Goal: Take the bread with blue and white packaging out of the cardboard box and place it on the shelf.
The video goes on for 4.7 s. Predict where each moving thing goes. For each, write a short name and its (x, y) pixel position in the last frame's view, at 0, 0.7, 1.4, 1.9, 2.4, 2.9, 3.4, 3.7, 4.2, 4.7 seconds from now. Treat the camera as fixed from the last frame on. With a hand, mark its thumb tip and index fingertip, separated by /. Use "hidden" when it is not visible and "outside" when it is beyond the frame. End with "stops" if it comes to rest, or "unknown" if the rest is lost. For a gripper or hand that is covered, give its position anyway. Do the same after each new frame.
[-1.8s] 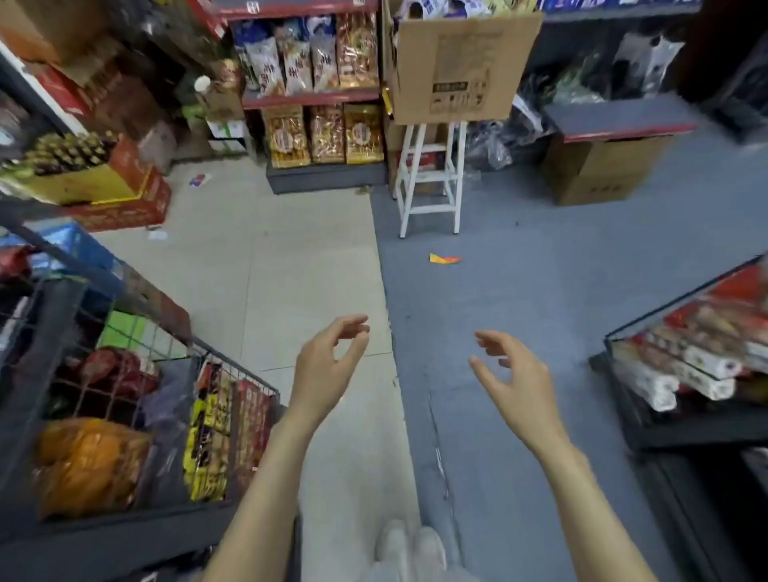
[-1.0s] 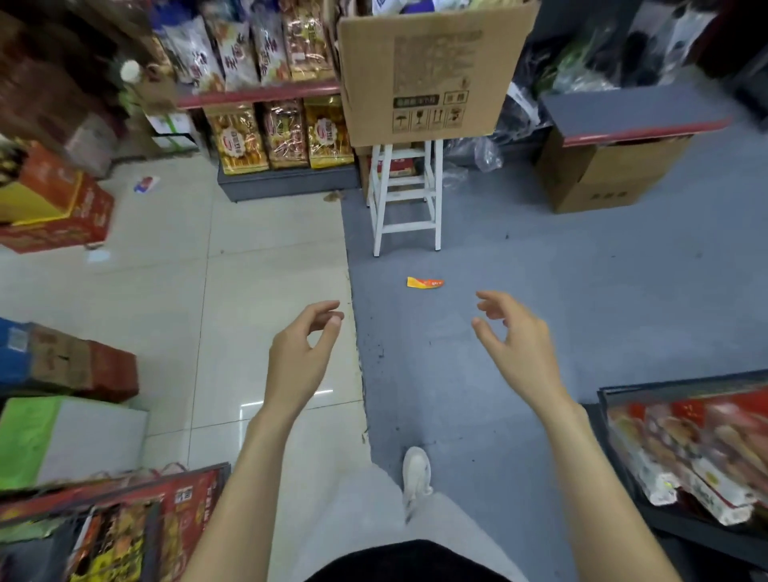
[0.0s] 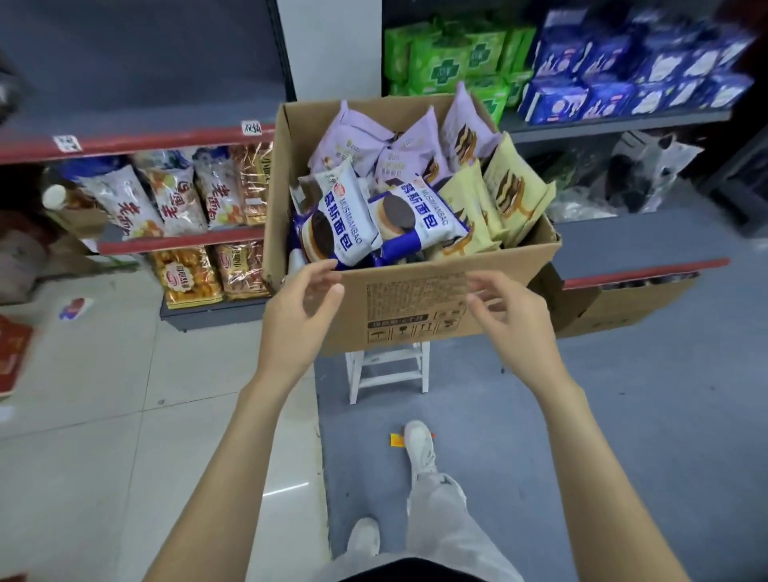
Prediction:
blue and white bread pack: (336, 222) (347, 220) (334, 198) (215, 181) (0, 229) outside outside outside outside (9, 52)
blue and white bread pack: (410, 221) (407, 221) (399, 193) (309, 95) (127, 182) (102, 163) (98, 84) (94, 75) (55, 62) (52, 68)
left hand: (339, 282)/(340, 261) (349, 232)/(331, 172) (347, 179)/(319, 162) (198, 159)/(172, 162) outside outside outside outside outside outside
right hand: (470, 295)/(463, 276) (412, 191)/(423, 163) (405, 180)/(409, 175) (327, 95)/(336, 52) (111, 140)/(113, 124) (86, 127)/(104, 118) (99, 46)/(106, 42) (95, 40)/(99, 37) (61, 37)/(61, 37) (53, 42)/(68, 50)

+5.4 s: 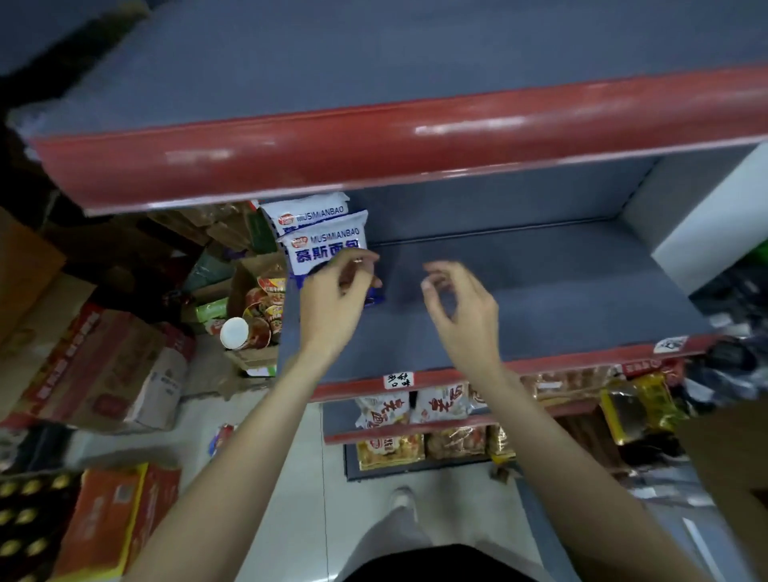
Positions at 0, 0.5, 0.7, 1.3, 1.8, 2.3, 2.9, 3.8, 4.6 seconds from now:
blue and white bread pack: outside outside outside outside outside outside outside (558, 362) (364, 286)
blue and white bread pack: hidden hidden hidden outside outside outside outside (465, 443) (272, 385)
left hand: (366, 263)/(378, 260) (736, 421)/outside outside outside outside outside outside (444, 397)/(403, 370) (223, 396)/(197, 391)
right hand: (427, 282)/(426, 268) outside outside outside outside outside outside (578, 365)/(588, 323) (369, 288)/(389, 263)

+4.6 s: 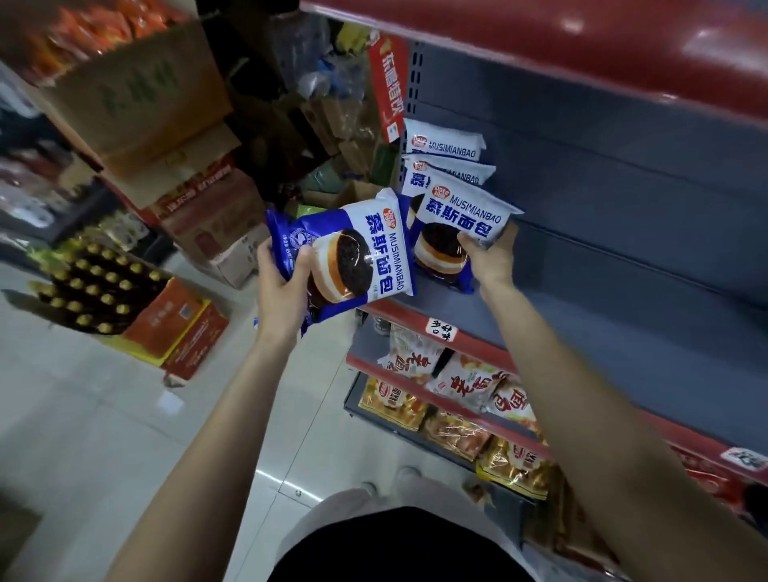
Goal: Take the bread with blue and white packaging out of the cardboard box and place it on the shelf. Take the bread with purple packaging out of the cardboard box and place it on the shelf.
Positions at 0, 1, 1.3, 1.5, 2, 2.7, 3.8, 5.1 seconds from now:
blue and white bread pack: (344, 258) (398, 241) stops
purple bread pack: outside outside outside outside outside outside outside (446, 325)
purple bread pack: outside outside outside outside outside outside outside (589, 294)
left hand: (305, 245)/(287, 233) (384, 258)/(358, 222) (423, 250)/(424, 226) (527, 323)/(547, 314) outside outside outside (450, 346)/(416, 320)
right hand: (460, 235)/(490, 224) (422, 231)/(460, 220) (484, 281)/(495, 257) (564, 380)/(567, 361) outside outside outside (612, 299)/(632, 290)

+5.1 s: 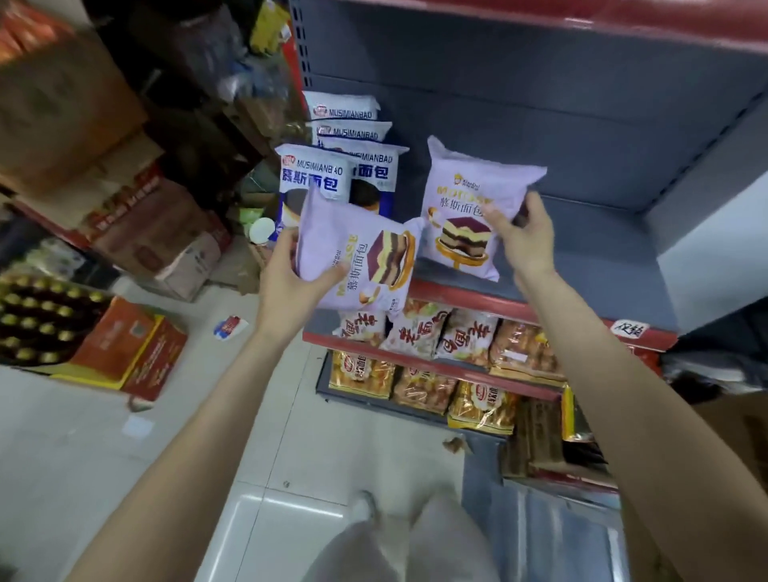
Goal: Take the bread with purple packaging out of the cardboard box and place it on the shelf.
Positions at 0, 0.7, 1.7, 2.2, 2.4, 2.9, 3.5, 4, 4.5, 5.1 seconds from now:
purple bread pack: (358, 258) (450, 179) (443, 163) stops
purple bread pack: (472, 210) (478, 144) (462, 136) stops
purple bread pack: outside outside outside outside outside outside outside outside (541, 320) (442, 211)
purple bread pack: outside outside outside outside outside outside outside outside (752, 405) (558, 264)
left hand: (350, 263)/(318, 248) (448, 175)/(426, 148) (459, 179)/(466, 177) (690, 405)/(720, 409) outside outside outside outside (572, 310)/(541, 316) (447, 195)/(422, 182)
right hand: (483, 206)/(497, 195) (477, 176)/(483, 156) (504, 213)/(510, 194) outside outside outside outside outside outside (591, 254)/(621, 233)

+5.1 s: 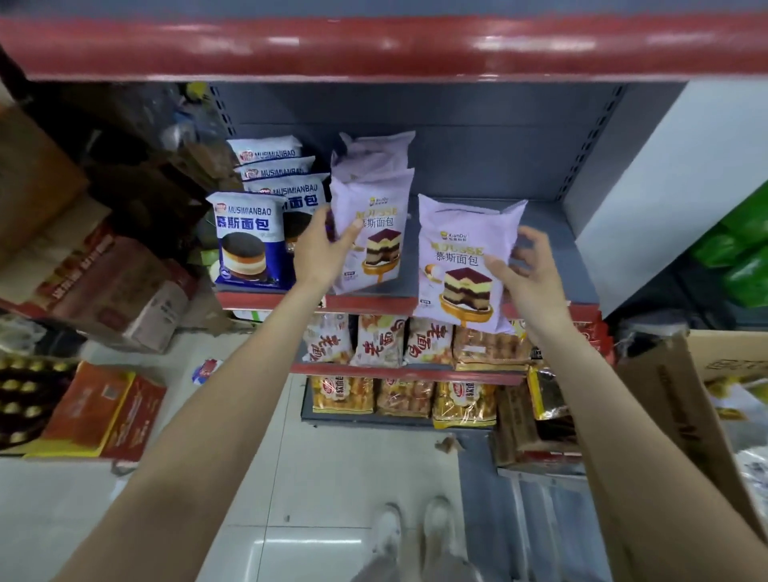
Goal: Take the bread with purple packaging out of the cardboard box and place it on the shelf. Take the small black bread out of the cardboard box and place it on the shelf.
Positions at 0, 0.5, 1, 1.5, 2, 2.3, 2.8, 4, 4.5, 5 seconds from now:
purple bread pack: (370, 230) (371, 212) (370, 193) stops
purple bread pack: (466, 264) (438, 237) (343, 240) (331, 233) stops
purple bread pack: outside outside outside outside outside outside outside outside (509, 336) (353, 240)
small black bread packet: outside outside outside outside outside outside (751, 501) outside (379, 415) (312, 306)
left hand: (361, 219)/(340, 210) (357, 206)/(336, 194) (324, 225)/(304, 206) (405, 252)/(413, 249) (728, 424)/(763, 423) outside outside/(765, 423) outside (350, 374)/(355, 365) (295, 278)/(295, 289)
right hand: (486, 252)/(509, 229) (455, 228)/(471, 209) (364, 235)/(376, 214) (443, 278)/(440, 267) outside outside outside outside (535, 344)/(545, 315) (368, 248)/(380, 227)

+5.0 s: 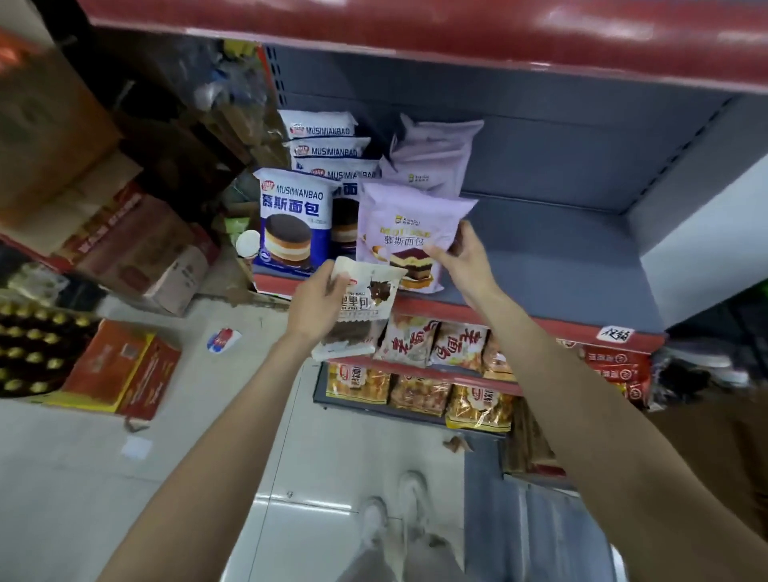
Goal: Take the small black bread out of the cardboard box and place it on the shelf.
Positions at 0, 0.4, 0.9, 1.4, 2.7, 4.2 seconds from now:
purple bread pack: (408, 238) (430, 237) (416, 247) stops
small black bread packet: (360, 306) (394, 300) (408, 311) (573, 289) (617, 191) (617, 191)
left hand: (344, 273)/(341, 284) (375, 262)/(375, 256) (397, 276)/(394, 283) (554, 243)/(559, 252) (756, 385)/(763, 378) outside
right hand: (425, 248)/(439, 227) (439, 252)/(452, 231) (459, 284)/(487, 253) (586, 301)/(604, 279) outside outside

